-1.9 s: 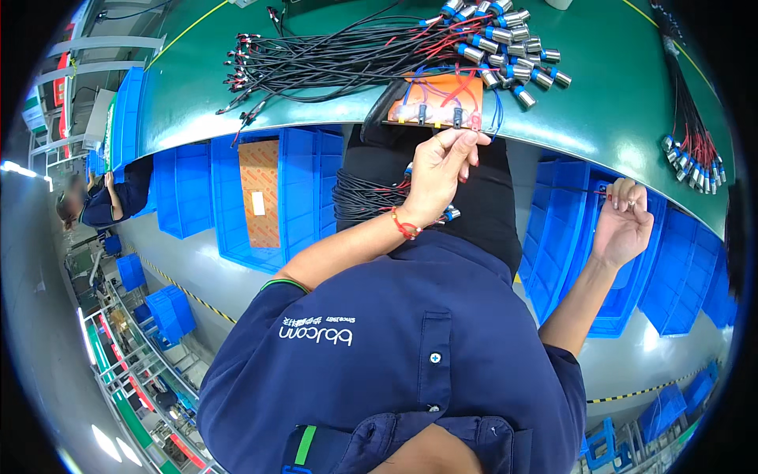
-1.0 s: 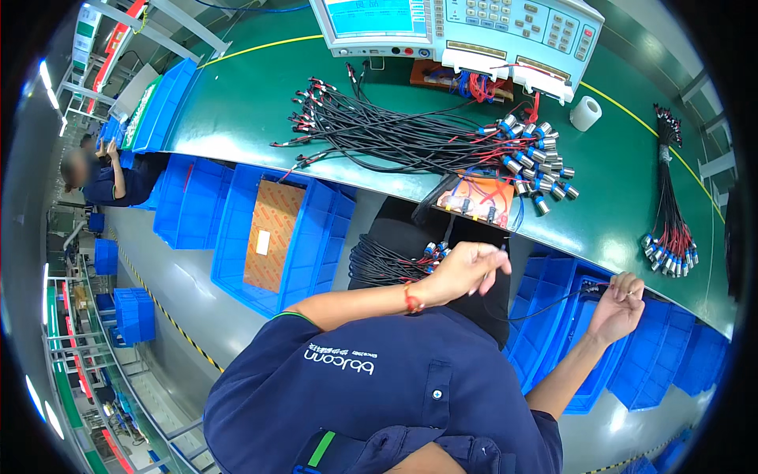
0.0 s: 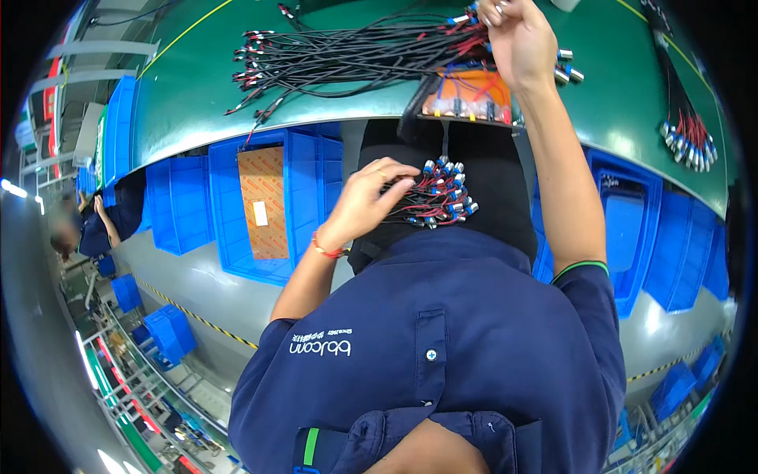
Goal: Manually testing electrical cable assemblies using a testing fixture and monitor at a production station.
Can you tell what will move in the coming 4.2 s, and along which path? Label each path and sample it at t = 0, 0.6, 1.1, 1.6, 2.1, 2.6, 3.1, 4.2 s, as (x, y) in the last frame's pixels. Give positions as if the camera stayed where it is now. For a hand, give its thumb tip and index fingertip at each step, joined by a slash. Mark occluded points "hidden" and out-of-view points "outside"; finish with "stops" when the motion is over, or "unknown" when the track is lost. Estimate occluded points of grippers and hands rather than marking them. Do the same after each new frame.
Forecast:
black cable with metal connector: hidden hidden (461, 191) (545, 203) (568, 186) (550, 205) (543, 187) (546, 192)
left hand: (407, 183)/(411, 173) (447, 194)/(445, 185) (463, 198)/(469, 193) (432, 187)/(440, 181) (495, 152)/(508, 140) (493, 133)/(508, 143) (499, 129)/(504, 140) (436, 138)/(455, 162)
right hand: outside (510, 97)/(503, 87) (575, 169)/(554, 179) (682, 220)/(675, 233) (662, 226)/(660, 220) (643, 194)/(637, 196) (635, 182)/(629, 184) (679, 176)/(677, 171)

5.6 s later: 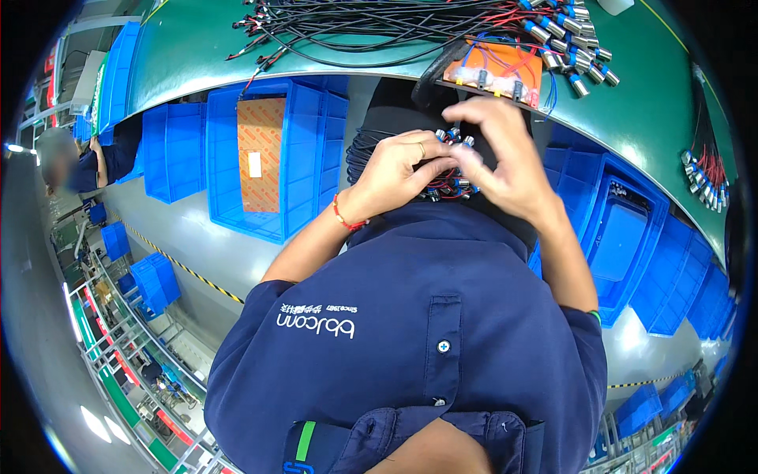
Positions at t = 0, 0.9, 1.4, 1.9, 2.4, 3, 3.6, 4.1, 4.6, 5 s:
black cable with metal connector: (385, 156) (580, 175) (566, 182) (560, 186) (557, 196) (570, 206) (422, 50) (376, 16) hidden hidden
black cable with metal connector: hidden hidden hidden hidden hidden hidden hidden hidden (384, 152) (467, 152)
left hand: (448, 164)/(454, 155) (500, 138)/(517, 123) (526, 123)/(538, 139) (520, 119)/(529, 136) (521, 110)/(537, 126) (530, 118)/(539, 144) (191, 46)/(214, 30) (375, 139)/(379, 130) (424, 148)/(426, 145) (455, 157)/(466, 149)
right hand: (471, 142)/(467, 124) (676, 266)/(673, 261) (668, 237)/(668, 232) (667, 225)/(667, 212) (663, 215)/(664, 215) (675, 227)/(674, 229) (653, 80)/(648, 74) outside (514, 2)/outside (615, 174)/(602, 161)

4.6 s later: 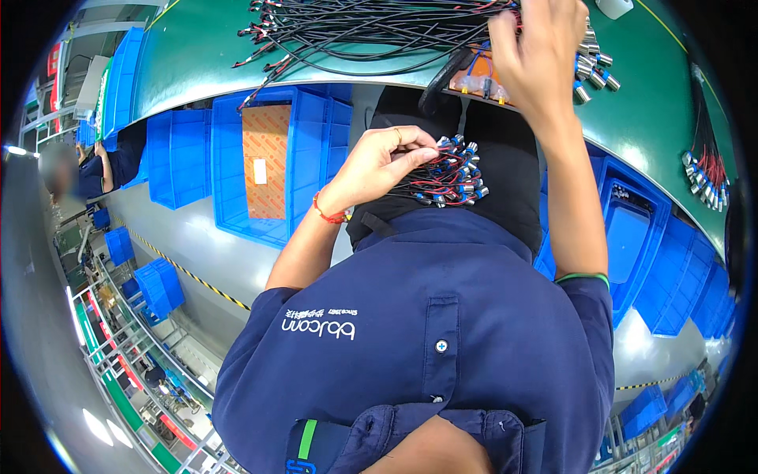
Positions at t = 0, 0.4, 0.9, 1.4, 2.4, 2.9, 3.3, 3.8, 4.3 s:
black cable with metal connector: (391, 160) (472, 159) (566, 165) (562, 206) (564, 212) (566, 229) (526, 115) (386, 29) hidden
left hand: (430, 155)/(432, 152) (461, 164)/(471, 157) (457, 133)/(474, 111) (526, 135)/(537, 144) (529, 108)/(545, 134) (535, 130)/(544, 156) (313, 76)/(345, 68) (264, 72)/(278, 57) (421, 165)/(422, 158)
right hand: (517, 11)/outside (617, 178)/(603, 165) (682, 240)/(678, 232) (667, 241)/(666, 237) (666, 221)/(665, 220) (673, 219)/(673, 218) (685, 184)/(685, 184) outside outside

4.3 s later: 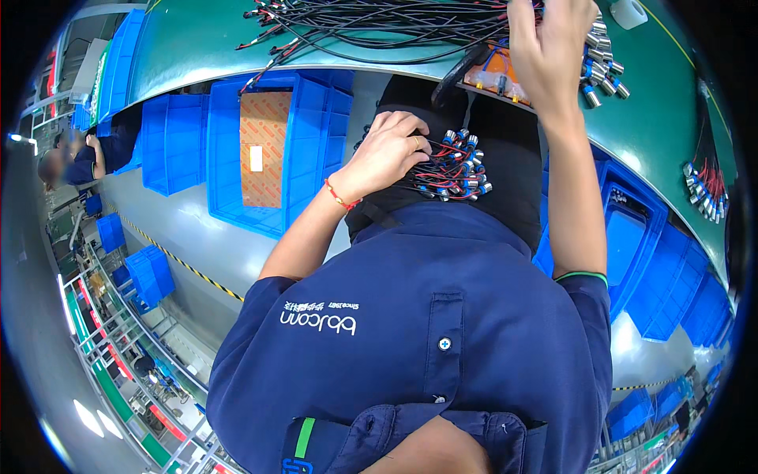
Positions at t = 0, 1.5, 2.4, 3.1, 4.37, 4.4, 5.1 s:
black cable with metal connector: hidden (570, 204) (560, 224) (530, 121) hidden hidden hidden
black cable with metal connector: hidden hidden hidden hidden (402, 152) (406, 152) (564, 180)
left hand: (425, 158)/(427, 151) (533, 143)/(538, 142) (540, 107)/(550, 136) (348, 40)/(388, 47) (455, 163)/(459, 160) (456, 162)/(461, 158) (442, 141)/(456, 131)
right hand: outside (665, 266)/(663, 262) (663, 230)/(660, 233) (684, 176)/(680, 172) (461, 151)/(463, 127) (464, 162)/(466, 141) (684, 252)/(678, 247)

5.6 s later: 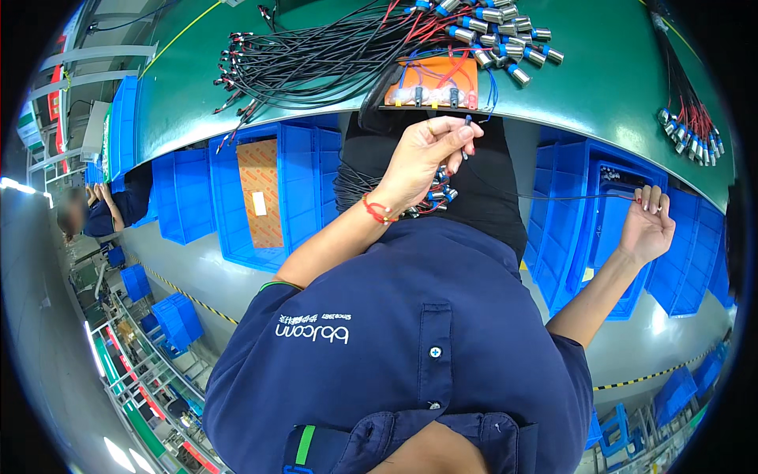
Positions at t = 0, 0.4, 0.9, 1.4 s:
black cable with metal connector: (539, 197) (531, 174) (524, 159) (531, 161)
left hand: (469, 132)/(479, 134) (478, 127)/(481, 124) (475, 120)/(481, 119) (468, 114)/(487, 131)
right hand: (663, 218)/(660, 217) (659, 201)/(656, 197) (653, 191)/(650, 192) (646, 183)/(643, 183)

